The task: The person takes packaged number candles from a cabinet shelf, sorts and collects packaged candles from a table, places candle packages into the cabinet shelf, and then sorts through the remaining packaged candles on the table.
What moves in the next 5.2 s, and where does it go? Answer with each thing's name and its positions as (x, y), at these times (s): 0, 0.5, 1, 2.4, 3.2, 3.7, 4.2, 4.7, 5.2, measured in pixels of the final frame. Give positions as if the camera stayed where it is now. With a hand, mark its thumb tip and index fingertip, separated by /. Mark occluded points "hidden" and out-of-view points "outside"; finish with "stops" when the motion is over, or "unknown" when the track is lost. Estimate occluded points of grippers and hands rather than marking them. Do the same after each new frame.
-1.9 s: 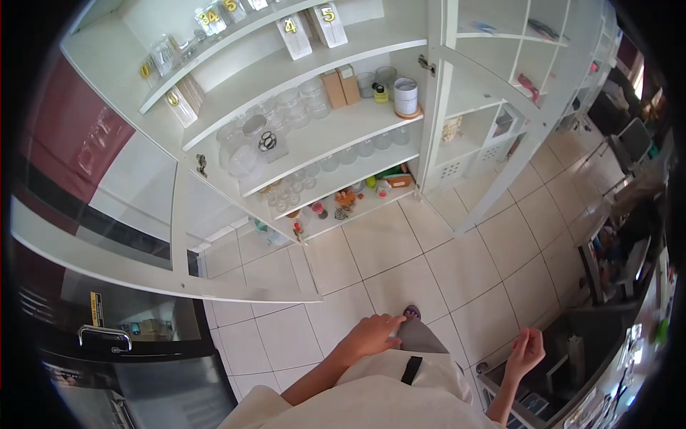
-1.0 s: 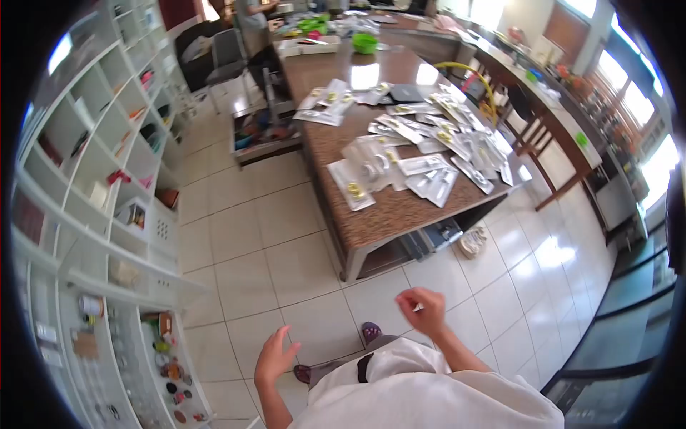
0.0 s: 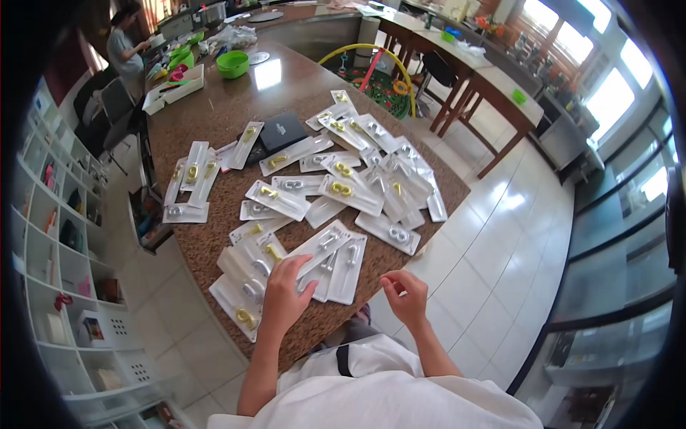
stack of packaged number candles: (330, 263) (340, 260) (342, 252) (351, 256) (339, 263) (324, 269) (320, 275) (318, 284) (247, 339)
packaged gold 1 candle: (278, 199) (278, 199) (278, 199) (278, 199) (278, 199) (278, 199) (273, 199) (315, 217) (323, 254)
left hand: (310, 282)/(307, 256) (329, 259)/(319, 230) (358, 265)/(339, 241) (347, 255)/(336, 245) (337, 253)/(322, 247) (316, 262)/(300, 257) (304, 272)/(292, 266) (294, 284)/(286, 270) (225, 337)/(213, 322)
right hand: (384, 281)/(385, 279) (396, 213)/(395, 212) (382, 235)/(378, 233) (357, 243)/(349, 226) (349, 252)/(342, 233) (327, 253)/(319, 234) (289, 217)/(279, 193) (335, 240)/(321, 209) (338, 278)/(329, 249)

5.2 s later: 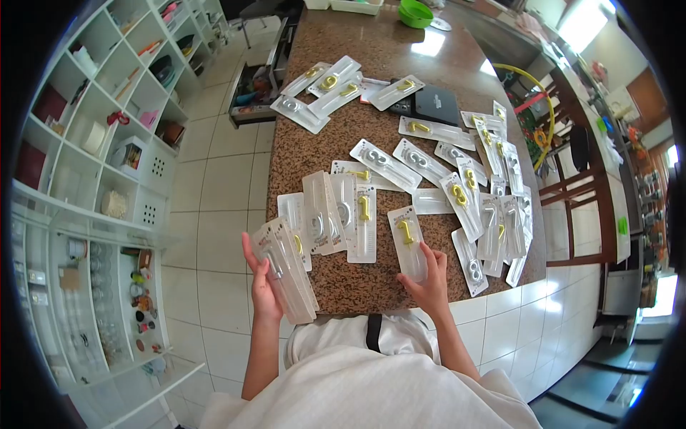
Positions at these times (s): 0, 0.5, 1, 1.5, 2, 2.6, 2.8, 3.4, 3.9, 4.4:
stack of packaged number candles: (285, 270) (356, 272) (389, 269) (316, 292) (330, 276) (402, 272) (385, 276) (332, 293) (352, 285) (398, 277)
packaged gold 1 candle: (408, 242) (389, 252) (380, 270) (308, 295) (323, 277) hidden hidden hidden hidden hidden
packaged gold 1 candle: (362, 223) (362, 223) (362, 223) (368, 223) (399, 244) (396, 274) (380, 280) (324, 297) (346, 288) hidden
packaged gold 1 candle: (364, 176) (364, 176) (364, 176) (364, 176) (364, 176) (364, 176) (364, 176) (376, 177) (404, 174) (397, 267)
left hand: (268, 258)/(264, 235) (341, 252)/(343, 233) (371, 264)/(360, 242) (296, 293)/(265, 272) (306, 266)/(303, 245) (385, 264)/(380, 243) (376, 272)/(356, 247) (324, 288)/(294, 250) (335, 282)/(329, 252) (380, 269)/(369, 250)
right hand: (408, 275)/(421, 244) (399, 289)/(416, 253) (411, 289)/(414, 261) (369, 215)/(379, 194) (395, 241)/(405, 218) (396, 279)/(397, 245) (405, 269)/(395, 237) (384, 183)/(384, 166) (403, 172)/(400, 157) (412, 275)/(402, 247)

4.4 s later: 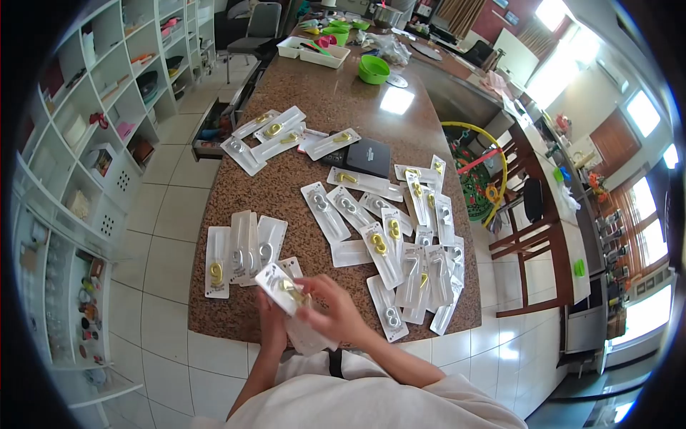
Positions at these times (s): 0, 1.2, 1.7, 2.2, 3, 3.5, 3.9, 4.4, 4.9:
stack of packaged number candles: (301, 312) (276, 302) (302, 302) (346, 298) (302, 279) (247, 277) (249, 287) (255, 295) (238, 285)
packaged gold 1 candle: (296, 300) (267, 306) (294, 310) hidden hidden hidden hidden hidden hidden
packaged silver 7 candle: (411, 275) (411, 275) (411, 275) (411, 275) (416, 269) (369, 252) (384, 258) (405, 255) (403, 257)
packaged gold 7 candle: (420, 292) (420, 292) (420, 292) (420, 292) (383, 282) (354, 273) (383, 274) stops
packaged gold 8 candle: (393, 235) (393, 235) (393, 235) (393, 235) (393, 235) (393, 235) (393, 235) (393, 235) (369, 218)
left hand: (283, 301)/(277, 284) (266, 308)/(255, 268) (298, 316)/(292, 287) (325, 315)/(335, 293) (261, 268)/(304, 254) (214, 270)/(243, 256) (210, 284)/(241, 261) (219, 291)/(241, 265) (196, 276)/(230, 248)
right hand: (305, 307)/(296, 280) (265, 315)/(301, 284) (292, 324)/(319, 284) (350, 330)/(367, 291) (413, 288)/(429, 271) (372, 275)/(380, 256) (394, 268)/(399, 249) (398, 262)/(403, 248) (379, 231)/(383, 219)

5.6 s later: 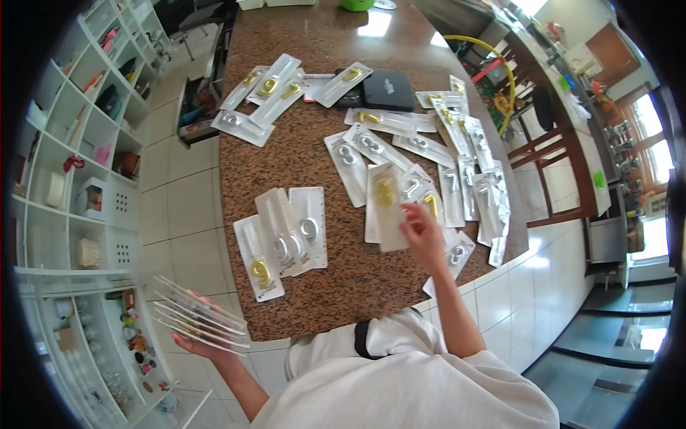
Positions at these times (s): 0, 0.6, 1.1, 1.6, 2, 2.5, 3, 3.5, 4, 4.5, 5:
stack of packaged number candles: (202, 316) (273, 302) (361, 282) (370, 319) (358, 330) (413, 324) (405, 304) (376, 310) (363, 322) (342, 289) (345, 270)
packaged gold 8 candle: (388, 206) (365, 245) stops
packaged gold 8 candle: (393, 181) (378, 203) stops
packaged silver 1 candle: (408, 192) (418, 190) (438, 184) (394, 293) (379, 318) hidden hidden hidden hidden hidden hidden
packaged silver 8 candle: (450, 263) (450, 263) (450, 263) (450, 263) (450, 263) (450, 263) (458, 266) (424, 258) stops
packaged gold 3 candle: (449, 125) (449, 125) (449, 125) (449, 125) (449, 125) (449, 125) (449, 125) (449, 125) (451, 119) (437, 161) (438, 165)
packaged silver 2 candle: (478, 144) (478, 144) (478, 144) (478, 144) (478, 144) (478, 144) (478, 144) (478, 144) (478, 144) (478, 144) (500, 135)
left hand: (173, 333)/(178, 294) (237, 314)/(253, 266) (331, 287)/(338, 261) (331, 330)/(345, 294) (317, 344)/(333, 299) (367, 339)/(391, 284) (376, 315)/(401, 266) (347, 322)/(368, 269) (332, 342)/(350, 283) (319, 303)/(325, 250) (321, 279)/(331, 230)
right hand: (404, 228)/(403, 207) (435, 199)/(444, 181) (455, 177)/(460, 157) (398, 273)/(388, 258) (389, 300)/(379, 280) (438, 293)/(431, 272) (476, 268)/(478, 254) (446, 259)/(449, 246) (459, 140)/(460, 128) (460, 169)/(463, 157) (496, 141)/(501, 135)

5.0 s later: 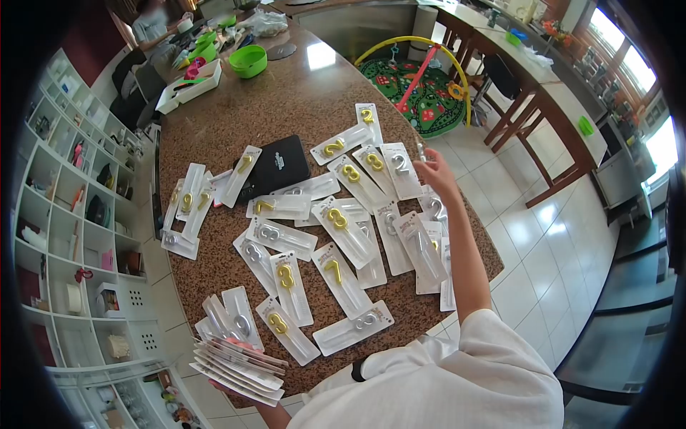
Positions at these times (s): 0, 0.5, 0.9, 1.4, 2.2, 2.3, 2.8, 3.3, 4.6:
stack of packaged number candles: (239, 369) (238, 364) (266, 369) (278, 428) outside outside outside outside outside
packaged silver 2 candle: (421, 153) (380, 175) (377, 198) (377, 198) hidden hidden hidden hidden hidden
left hand: (217, 378)/(223, 340) (216, 370)/(220, 339) (232, 384)/(236, 357) (258, 428)/(259, 406) outside outside outside outside outside
right hand: (412, 167)/(423, 153) (382, 201)/(390, 171) (323, 274)/(319, 243) outside/(244, 411) outside outside outside outside outside

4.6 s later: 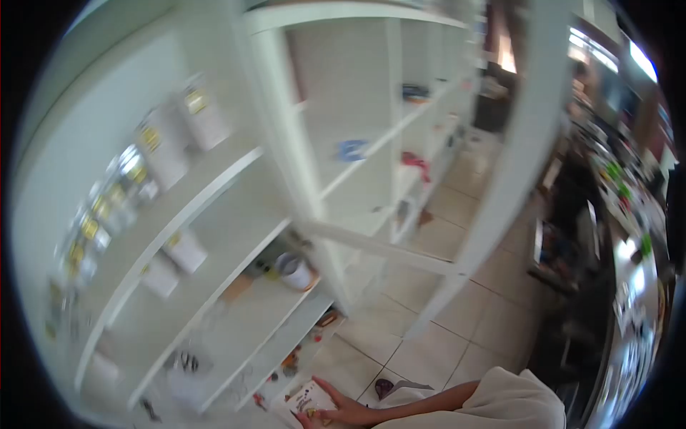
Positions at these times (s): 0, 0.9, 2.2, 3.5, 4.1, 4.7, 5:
stack of packaged number candles: (308, 405) (122, 369) (130, 338) (133, 337) (119, 318) (116, 323) (115, 333)
left hand: (299, 407)/(304, 396) (125, 376)/(113, 361) (112, 333)/(107, 328) (115, 330)/(112, 325) (110, 327)/(98, 318) (108, 329)/(98, 321) (107, 329)/(99, 324)
right hand: (316, 416)/(318, 377) (113, 369)/(114, 343) (127, 268)/(122, 277) (120, 309)/(118, 297) (122, 302)/(119, 295) (117, 309)/(115, 303) (117, 327)/(113, 317)

